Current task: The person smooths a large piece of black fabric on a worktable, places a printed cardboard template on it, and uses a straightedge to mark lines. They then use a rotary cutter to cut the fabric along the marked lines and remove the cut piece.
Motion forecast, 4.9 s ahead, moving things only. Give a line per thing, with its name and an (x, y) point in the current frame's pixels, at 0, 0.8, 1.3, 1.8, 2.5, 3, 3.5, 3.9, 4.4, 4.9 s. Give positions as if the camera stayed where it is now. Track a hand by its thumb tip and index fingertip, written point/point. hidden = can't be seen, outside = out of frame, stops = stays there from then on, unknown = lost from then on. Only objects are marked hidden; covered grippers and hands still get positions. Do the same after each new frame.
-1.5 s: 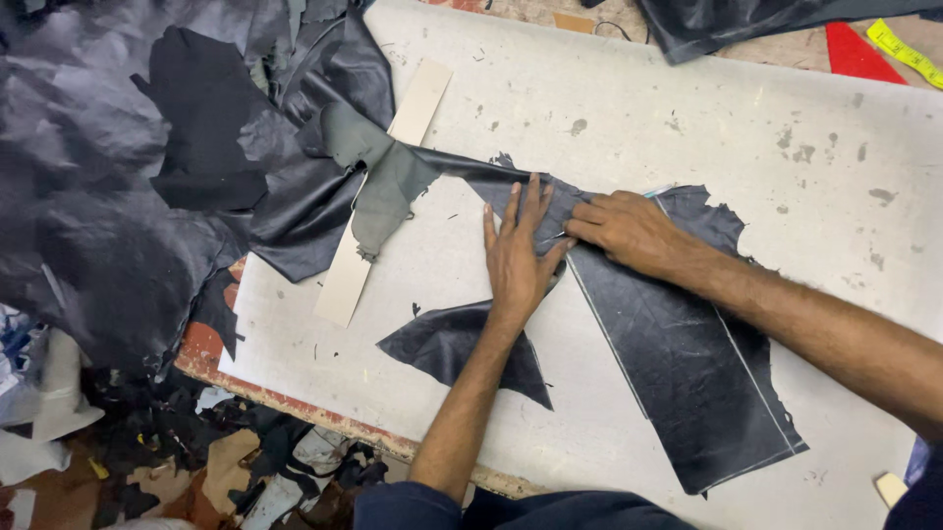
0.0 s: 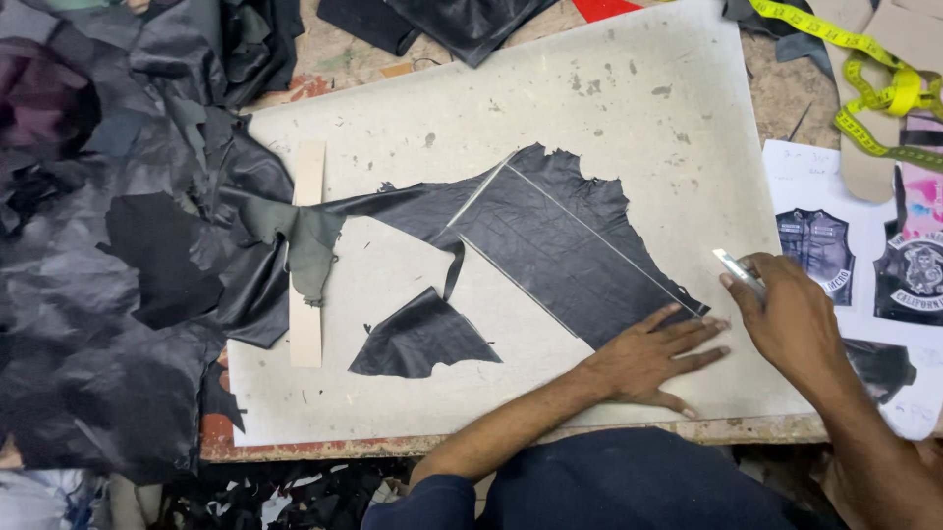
black leather panel with chalk outline: (567, 265) (567, 265) (567, 265) (567, 265) (569, 262) outside outside stops
teal utility knife: (741, 272) (521, 170) (631, 255) (757, 323) (747, 281) (747, 281) (736, 258) (729, 241) hidden hidden
long black and grey leather offcut: (354, 211) (354, 211) (354, 211) (354, 211) (354, 211) (354, 211) (354, 211) (483, 258) (549, 340) (243, 112)
jagged black leather offcut: (604, 203) (604, 203) (604, 203) (600, 195) (472, 61) (474, 223) (477, 331) (527, 305) (570, 332) (208, 140)
left hand: (693, 409)/(723, 336) (516, 176)/(530, 145) (510, 172)/(531, 149) (540, 154)/(534, 140) (418, 102)/(413, 95) (460, 279)/(454, 273) (417, 371)/(339, 326) (502, 305)/(508, 276) (547, 357)/(526, 307) (407, 444)/(394, 423)
right hand: (729, 280)/(743, 266) (530, 185)/(518, 167) (642, 275)/(626, 250) (763, 336)/(752, 305) (662, 309)/(675, 300) outside (630, 186)/(626, 164) (746, 269)/(732, 255) (562, 364)/(544, 283) (280, 148)/(208, 117)

